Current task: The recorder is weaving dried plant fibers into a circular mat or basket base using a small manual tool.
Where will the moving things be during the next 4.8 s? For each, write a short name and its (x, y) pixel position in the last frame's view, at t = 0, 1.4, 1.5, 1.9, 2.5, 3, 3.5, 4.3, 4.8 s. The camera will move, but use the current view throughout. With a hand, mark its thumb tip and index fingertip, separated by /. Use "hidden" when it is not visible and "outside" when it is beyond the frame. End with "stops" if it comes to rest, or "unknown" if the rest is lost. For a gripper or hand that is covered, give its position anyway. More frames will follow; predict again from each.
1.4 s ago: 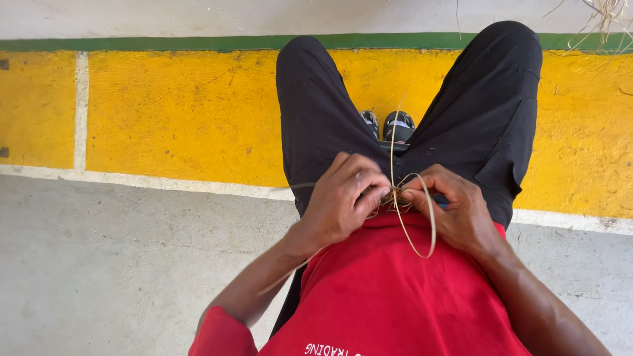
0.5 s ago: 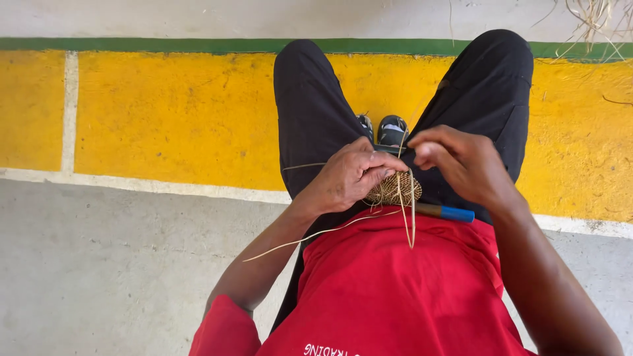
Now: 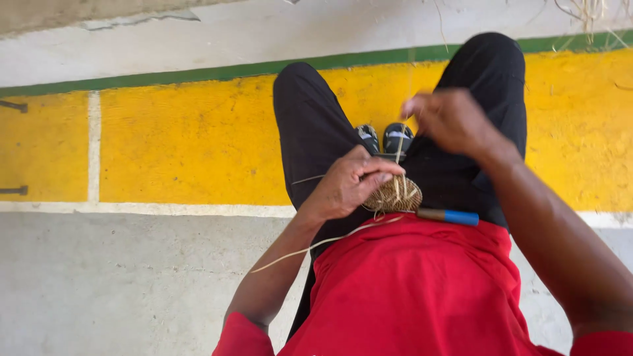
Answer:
round woven fiber mat: (394, 195) (386, 192) (383, 189) (383, 189) (380, 191) (386, 191) (388, 192) (387, 183) (391, 191)
long dried fiber weaving strand: (404, 129) hidden hidden (437, 25) (433, 108) (432, 198) (399, 206) (393, 122) (342, 140)
left hand: (387, 179)/(398, 172) (382, 166)/(390, 163) (380, 164)/(389, 161) (382, 164)/(390, 159) (379, 166)/(390, 158) (380, 169)/(391, 161) (383, 170)/(391, 162) (382, 162)/(391, 155) (382, 168)/(392, 163)

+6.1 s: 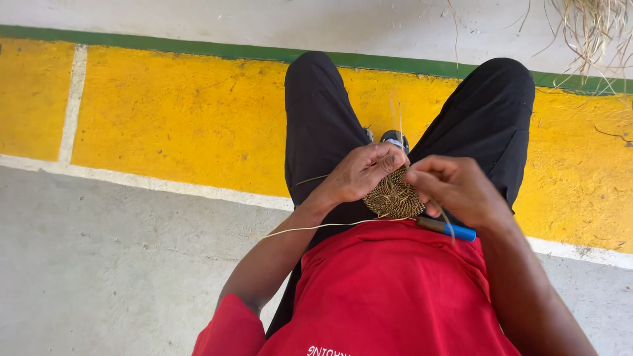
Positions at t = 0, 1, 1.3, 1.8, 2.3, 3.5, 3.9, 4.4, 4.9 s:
round woven fiber mat: (395, 194) (400, 188) (396, 191) (396, 195) (403, 199) (405, 201) (402, 199) stops
long dried fiber weaving strand: (400, 119) (457, 84) (439, 81) (453, 122) (421, 141) (408, 155) (436, 131) (410, 150) (432, 96)
left hand: (399, 153)/(404, 164) (401, 163)/(401, 158) (402, 166)/(400, 162) (394, 178)/(397, 172) (401, 182)/(404, 175) (400, 185)/(411, 179) (399, 180)/(410, 174) (400, 176)/(409, 171) (396, 174)/(401, 164)
right hand: (414, 174)/(408, 181) (424, 165)/(427, 157) (408, 174)/(414, 167) (417, 174)/(415, 165) (402, 161)/(397, 171) (450, 108)/(445, 105) (462, 96)/(471, 115) (413, 129)/(430, 149) (464, 44)/(455, 54)

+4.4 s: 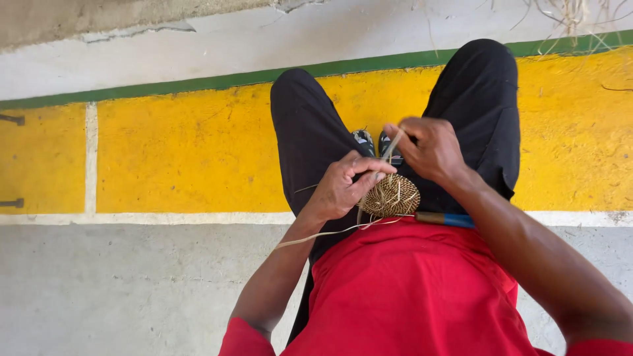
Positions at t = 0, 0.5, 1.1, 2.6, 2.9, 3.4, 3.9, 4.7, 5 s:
round woven fiber mat: (391, 195) (387, 195) (384, 193) (379, 194) (379, 195) (382, 213) (371, 216) (387, 204) (386, 197)
long dried fiber weaving strand: (391, 148) (399, 94) (381, 118) (412, 87) (418, 79) (456, 179) (474, 240) (473, 138) (450, 261)
left hand: (384, 176)/(392, 169) (380, 175)/(384, 164) (382, 168)/(386, 165) (376, 172)/(378, 161) (375, 172)/(378, 160) (371, 219)/(376, 203) (367, 229)/(352, 218) (383, 198)/(386, 188) (383, 186)/(384, 179)
right hand: (389, 128)/(410, 144) (417, 41)/(411, 51) (403, 165)/(397, 160) (391, 177)/(390, 170) (390, 175)/(389, 168) (400, 216)/(394, 196) (401, 232)/(394, 222) (399, 171)/(397, 168) (399, 173)/(401, 169)

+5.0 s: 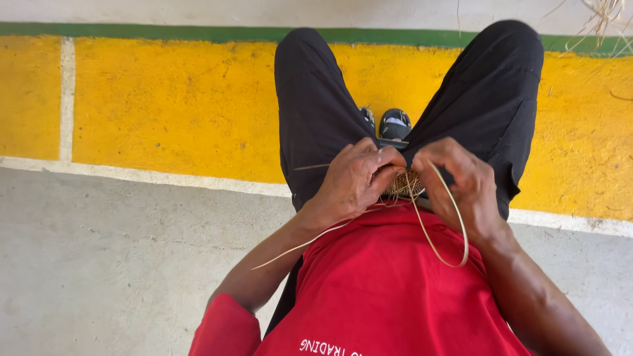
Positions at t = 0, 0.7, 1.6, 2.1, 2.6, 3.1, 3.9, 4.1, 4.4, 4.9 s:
long dried fiber weaving strand: (463, 259) (437, 274) (428, 97) (374, 76) (427, 66) (495, 54) (493, 82) (491, 103) (469, 232) (401, 138)
left hand: (399, 172)/(401, 165) (393, 173)/(409, 166) (397, 158)/(407, 152) (399, 160)/(410, 155) (388, 157)/(396, 154) (393, 156)/(401, 150) (393, 162)/(402, 153) stops
right hand: (420, 160)/(422, 157) (406, 158)/(400, 152) (429, 102)/(419, 99) (424, 58)/(440, 82) unknown

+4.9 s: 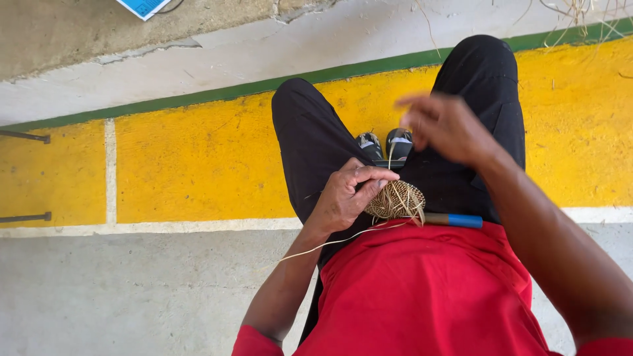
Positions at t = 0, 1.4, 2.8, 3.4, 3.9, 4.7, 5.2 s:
round woven fiber mat: (396, 200) (396, 199) (379, 200) (375, 202) (378, 203) (370, 209) (390, 214)
long dried fiber weaving strand: (392, 153) (386, 120) (451, 92) (466, 115) (485, 144) (462, 259) (431, 293)
left hand: (385, 181)/(393, 172) (385, 178)/(394, 171) (374, 176)/(381, 170) (371, 184)/(382, 175) (371, 194)/(383, 179) (375, 242)/(349, 239) (380, 217)/(379, 205)
right hand: (408, 116)/(402, 110) (380, 82)/(390, 92) (400, 177)/(400, 171) (396, 188)/(399, 181) (389, 196)/(391, 189) (393, 226)/(396, 215) (398, 208)/(390, 201)

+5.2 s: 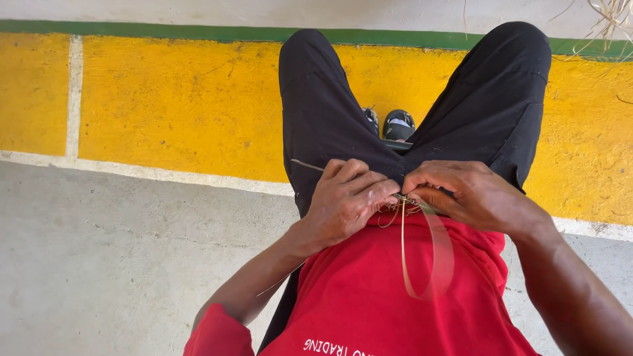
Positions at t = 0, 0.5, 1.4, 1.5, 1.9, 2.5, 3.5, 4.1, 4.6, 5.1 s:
round woven fiber mat: (405, 201) (400, 189) (400, 190) (402, 193) (400, 190) (401, 188) (397, 183) (392, 190) (405, 196) (404, 191)
long dried fiber weaving strand: (435, 287) (458, 158) (413, 197) (409, 193) (405, 206) (436, 105) (496, 72) (489, 108) (427, 286) (411, 273)
left hand: (394, 203)/(396, 190) (400, 176)/(397, 169) (395, 177)/(408, 171) (397, 178)/(409, 172) (395, 172)/(407, 165) (390, 172)/(406, 161) (394, 161)/(406, 155) (387, 171)/(402, 159) (390, 189)/(411, 178) (397, 180)/(412, 173)
right hand: (414, 196)/(407, 187) (426, 148)/(423, 145) (405, 151)/(408, 155) (416, 127)/(431, 141) (412, 151)/(406, 143) (490, 24)/(475, 32) (422, 165)/(424, 158) (405, 180)/(409, 172) (407, 180)/(401, 174) (409, 169)/(404, 166)

